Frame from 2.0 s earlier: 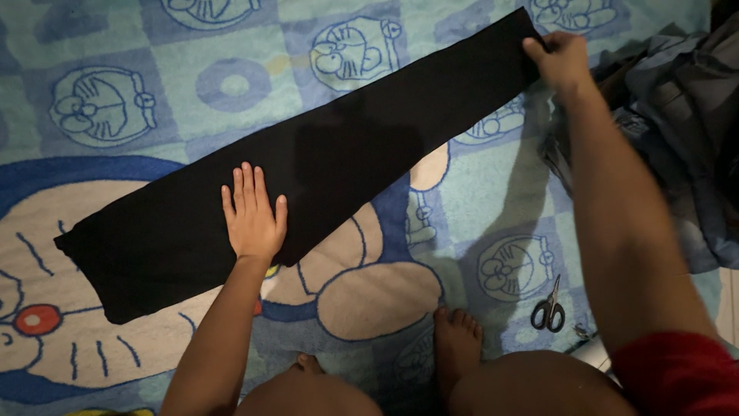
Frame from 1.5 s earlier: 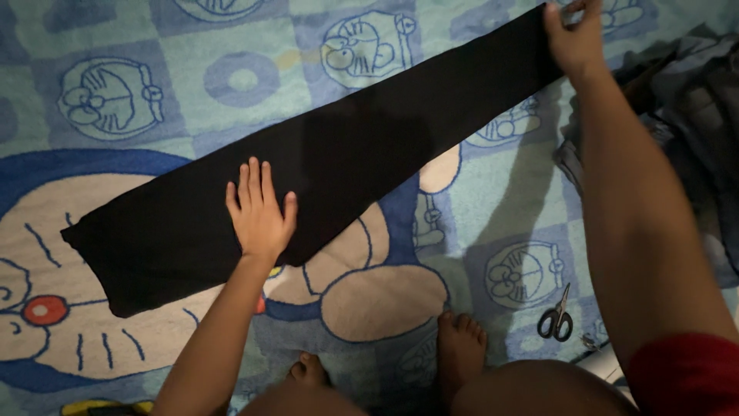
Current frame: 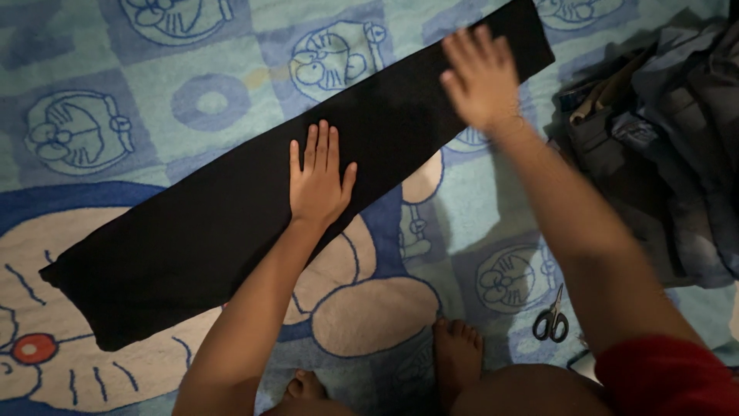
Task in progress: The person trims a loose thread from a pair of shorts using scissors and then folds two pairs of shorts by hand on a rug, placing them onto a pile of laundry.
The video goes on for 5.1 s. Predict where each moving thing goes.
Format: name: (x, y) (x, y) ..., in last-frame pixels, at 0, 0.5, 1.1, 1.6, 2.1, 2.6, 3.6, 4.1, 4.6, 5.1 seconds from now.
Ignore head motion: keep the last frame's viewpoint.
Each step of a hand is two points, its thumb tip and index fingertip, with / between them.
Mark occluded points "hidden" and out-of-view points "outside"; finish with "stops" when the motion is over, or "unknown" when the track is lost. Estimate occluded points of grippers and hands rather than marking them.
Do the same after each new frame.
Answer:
black trousers: (306, 191) (306, 191) (306, 191) (306, 191) (292, 196) (293, 196) (288, 200) (297, 192) (255, 221) (227, 224)
left hand: (353, 165)/(332, 129) (351, 167)/(328, 130) (279, 199)/(251, 171) (154, 254)/(124, 239) (66, 273)/(37, 288) (100, 283)/(79, 294) (321, 196)/(289, 157) (323, 195)/(289, 156) (251, 176)/(277, 167) (248, 197)/(249, 190)
right hand: (444, 78)/(448, 39) (405, 87)/(409, 48) (347, 150)/(343, 113) (326, 176)/(315, 139) (276, 238)/(258, 201) (288, 297)/(259, 286) (417, 112)/(415, 77) (506, 54)/(537, 47) (369, 133)/(374, 125) (359, 193)/(334, 171)

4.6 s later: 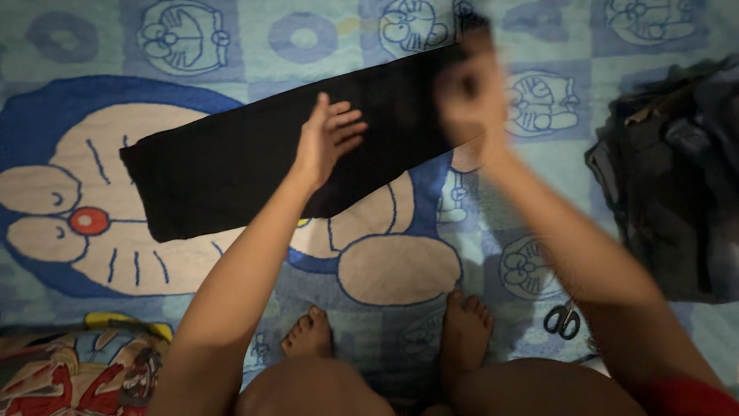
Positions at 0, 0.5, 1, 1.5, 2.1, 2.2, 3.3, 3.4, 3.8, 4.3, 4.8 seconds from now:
black trousers: (323, 144) (287, 150) (284, 149) (288, 152) (288, 152) (288, 152) (406, 132) (370, 142) (325, 145) (320, 149) (325, 153)
left hand: (331, 100)/(349, 104) (316, 126)/(317, 119) (293, 129)/(288, 139) (322, 126)/(312, 99) (356, 138)/(337, 100) (348, 143)/(325, 103) (331, 150)/(331, 135) (313, 134)/(325, 127) (295, 147)/(290, 134) (259, 156)/(255, 145) (267, 148)/(240, 131)
right hand: (454, 82)/(462, 74) (420, 147)/(404, 118) (446, 145)/(428, 109) (369, 131)/(358, 97) (398, 93)/(410, 55) (407, 100)/(423, 61) (538, 71)/(560, 62) (465, 94)/(479, 79) (349, 196)/(343, 182) (368, 174)/(363, 142) (413, 174)/(411, 158)

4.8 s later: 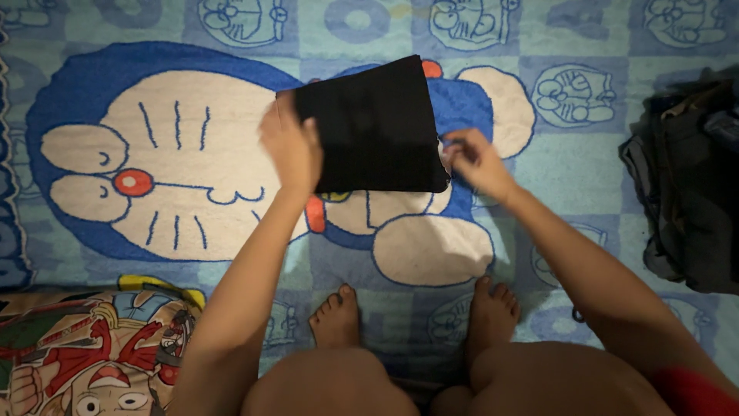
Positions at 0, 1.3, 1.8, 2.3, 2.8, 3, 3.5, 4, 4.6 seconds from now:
black trousers: (364, 129) (357, 128) (372, 136) (407, 128) outside outside outside outside outside
left hand: (310, 120)/(285, 103) (405, 147)/(397, 110) (319, 143)/(296, 148) (376, 109)/(370, 97) outside outside outside outside outside
right hand: (448, 156)/(446, 140) (410, 140)/(408, 116) (433, 120)/(441, 101) (467, 124)/(445, 135) (674, 225)/(621, 197) (693, 269)/(654, 239) outside outside outside

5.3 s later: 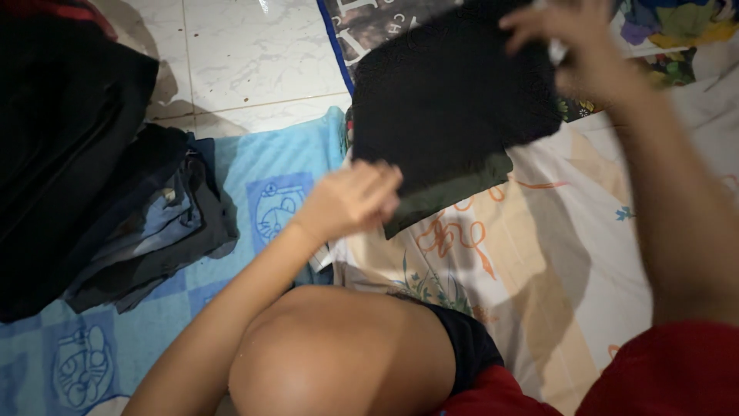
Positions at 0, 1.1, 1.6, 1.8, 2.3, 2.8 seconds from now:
black trousers: (453, 98) (438, 147) (433, 153) stops
left hand: (384, 201)/(387, 174) (395, 191)/(388, 188) (401, 221)/(390, 169) (399, 230)/(386, 168) (337, 163)/(304, 129) (347, 198)/(305, 164)
right hand: (535, 80)/(514, 54) (492, 121)/(488, 116) (474, 133)/(485, 107) (434, 143)/(446, 108) (360, 109)/(360, 93) (314, 105)/(309, 69)

